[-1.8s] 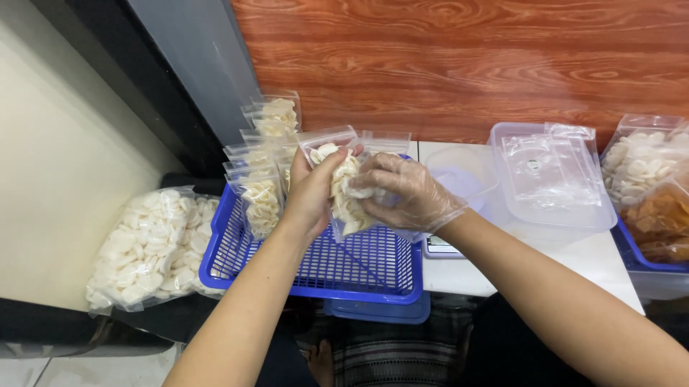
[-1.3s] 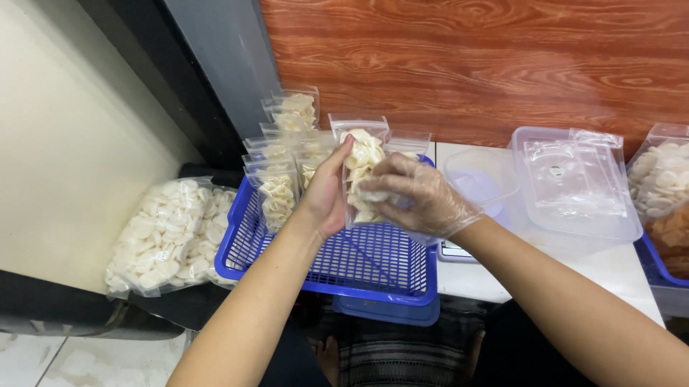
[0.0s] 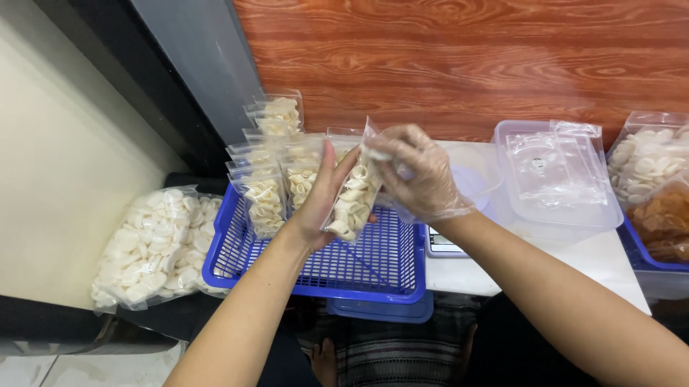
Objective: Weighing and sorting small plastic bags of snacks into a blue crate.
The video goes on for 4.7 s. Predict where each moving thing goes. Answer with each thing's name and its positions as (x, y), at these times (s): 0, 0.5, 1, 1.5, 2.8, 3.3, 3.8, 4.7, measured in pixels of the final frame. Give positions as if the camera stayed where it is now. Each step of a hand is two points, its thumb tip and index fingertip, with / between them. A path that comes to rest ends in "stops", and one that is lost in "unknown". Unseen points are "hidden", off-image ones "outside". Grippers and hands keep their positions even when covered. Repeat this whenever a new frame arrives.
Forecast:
small zip bag of pale snacks: (355, 193) (344, 171) (355, 180) (363, 183) (353, 182) (370, 175) (366, 190) (368, 180)
crumpled white tissue: (379, 155) (364, 190) (385, 153) (385, 151) (412, 143) (396, 146) (380, 167) (401, 147)
left hand: (323, 144)/(376, 140) (344, 155)/(350, 132) (358, 163)/(358, 132) (373, 204)/(376, 141) (362, 198)/(354, 136) (360, 164)/(317, 127) (385, 216)/(378, 158) (388, 195)/(382, 157)
right hand: (374, 158)/(367, 147) (363, 197)/(353, 183) (379, 161)/(372, 147) (376, 160)/(374, 141) (402, 145)/(406, 141) (389, 152)/(394, 140) (371, 179)/(376, 162) (394, 151)/(398, 142)

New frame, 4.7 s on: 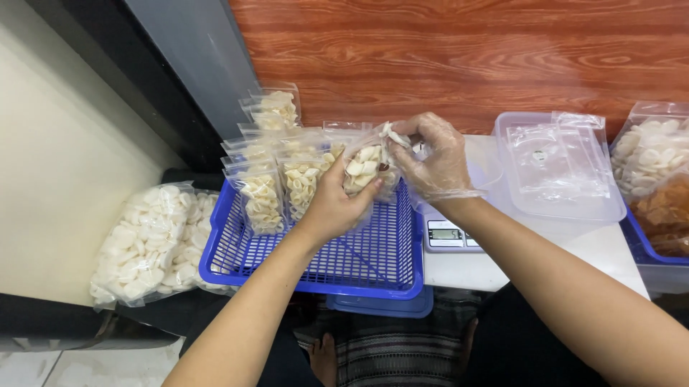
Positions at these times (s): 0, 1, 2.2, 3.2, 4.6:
small zip bag of pale snacks: (364, 172) (347, 188) (339, 208) (330, 180) (371, 194)
crumpled white tissue: (397, 138) (353, 170) hidden (347, 213) (383, 152)
left hand: (384, 187)/(378, 148) (337, 137)/(359, 119) (316, 134)/(379, 150) (323, 134)/(347, 147) (389, 213)/(382, 166)
right hand: (390, 141)/(394, 133) (357, 177)/(348, 167) (350, 201)/(329, 198) (344, 216)/(335, 211) (376, 157)/(377, 149)

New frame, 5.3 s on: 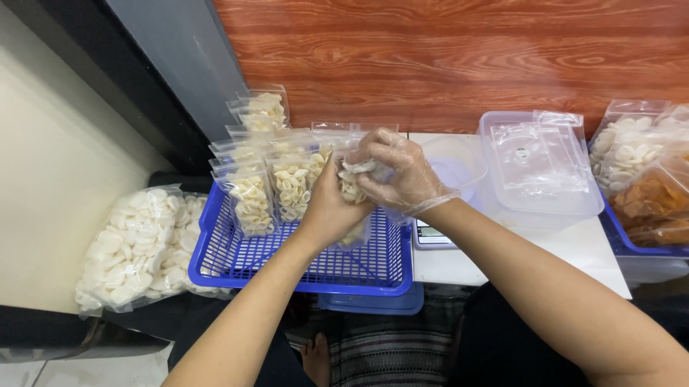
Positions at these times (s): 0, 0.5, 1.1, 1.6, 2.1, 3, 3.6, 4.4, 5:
small zip bag of pale snacks: (353, 188) (347, 183) (366, 185) (388, 191) (439, 149) (467, 170) (467, 170) (473, 132) (366, 183)
crumpled white tissue: (361, 167) (389, 146) (508, 263) (509, 254) (511, 245) stops
left hand: (384, 203)/(365, 156) (372, 203)/(355, 168) (382, 206)/(364, 163) (402, 217)/(389, 186) (391, 223)/(379, 193) (367, 251)/(354, 228) (366, 251)/(351, 229) (366, 259)/(349, 231) (367, 253)/(352, 243)
right hand: (355, 171)/(350, 163) (379, 149)/(375, 143) (498, 271)/(495, 264) (491, 228)/(496, 227) (484, 138)/(475, 127) (530, 135)/(502, 146) (531, 130)/(505, 138) (505, 111)/(499, 108) (375, 176)/(374, 173)

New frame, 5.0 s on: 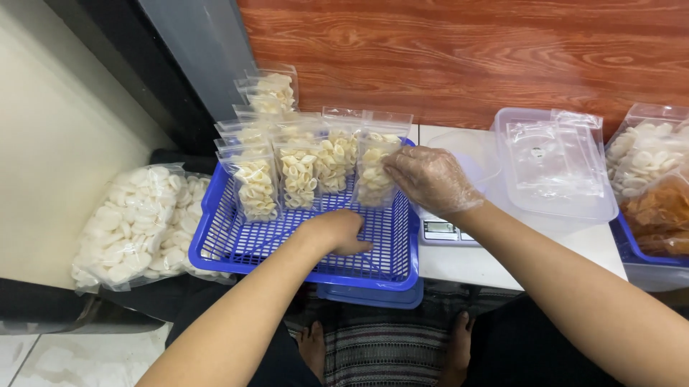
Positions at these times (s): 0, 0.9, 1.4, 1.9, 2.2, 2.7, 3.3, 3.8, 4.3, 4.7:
small zip bag of pale snacks: (375, 174) (381, 187) stops
crumpled white tissue: (517, 246) (517, 246) (517, 246) (517, 246) (517, 246) hidden hidden (517, 269) (449, 167) (446, 164)
small zip bag of pale snacks: (272, 92) (272, 92) (272, 92) (267, 95) (290, 54) (463, 259) (404, 232) (412, 240) (425, 227) (431, 228)
left hand: (370, 246)/(355, 234) (378, 256)/(368, 241) (376, 248)/(369, 237) (373, 260)/(368, 240) (369, 257)/(366, 238) (427, 207)/(427, 213) (419, 205)/(410, 185) (419, 211)/(414, 195) (449, 216)/(435, 185) (453, 221)/(440, 179)
right hand: (385, 168)/(384, 164) (387, 120)/(385, 115) (271, 102)/(267, 89) (267, 85)/(267, 95) (302, 21)/(299, 20) (516, 215)/(504, 214) (524, 241)/(516, 221) (513, 272)/(517, 261) (444, 175)/(445, 158) (431, 168)/(428, 154)

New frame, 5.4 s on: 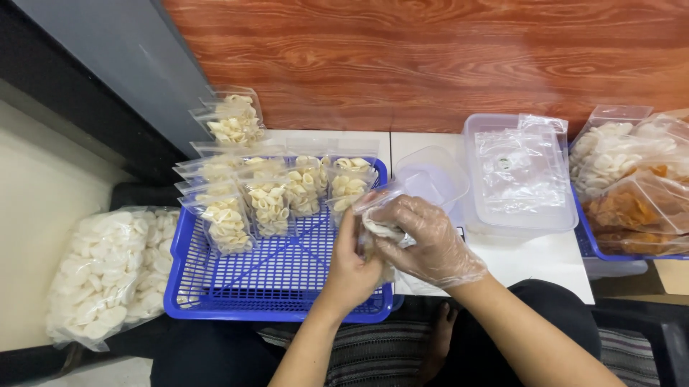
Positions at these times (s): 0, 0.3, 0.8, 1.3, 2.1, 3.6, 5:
crumpled white tissue: (380, 226) (373, 230) (394, 209) (399, 214) (387, 240) (348, 272) (379, 248)
small zip bag of pale snacks: (374, 239) (370, 246) (384, 253) (380, 246) (362, 245) (353, 234) (361, 253)
left hand: (391, 244)/(376, 192) (391, 250)/(377, 195) (402, 254)/(389, 200) (396, 247)/(383, 200) (349, 221)/(356, 189) (308, 224)/(339, 186) (363, 222)/(377, 215)
right hand: (363, 231)/(367, 221) (360, 238)/(368, 225) (386, 207)/(389, 202) (393, 219)/(397, 211) (368, 248)/(374, 233) (343, 276)/(338, 265) (359, 251)/(366, 244)

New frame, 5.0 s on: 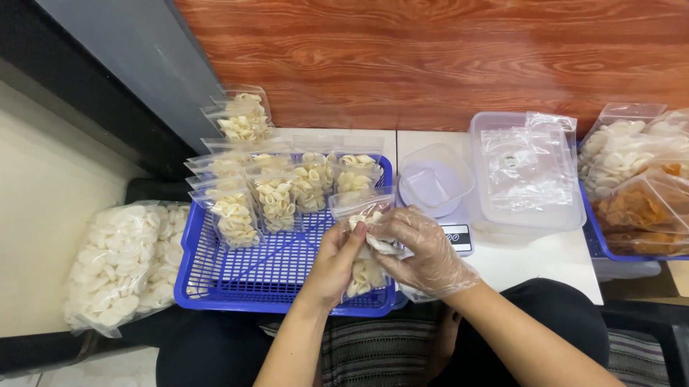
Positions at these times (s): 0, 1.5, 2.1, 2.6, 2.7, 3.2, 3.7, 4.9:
crumpled white tissue: (382, 243) (387, 247) (377, 247) (367, 262) (388, 237) (393, 230) (366, 260) (396, 226)
small zip bag of pale snacks: (364, 247) (336, 217) (328, 220) (338, 218) (338, 217) (345, 220) (348, 216) (368, 226)
left hand: (367, 217)/(381, 211) (376, 229)/(348, 190) (350, 214)/(345, 194) (350, 221)/(339, 196) (354, 223)/(346, 198) (362, 227)/(360, 201) (346, 222)/(361, 194) (355, 239)/(366, 197)
right hand: (363, 246)/(369, 238) (371, 249)/(377, 236) (365, 245)/(369, 241) (359, 259)/(364, 256) (373, 232)/(376, 230) (380, 229)/(381, 227) (360, 256)/(361, 251) (385, 222)/(386, 215)

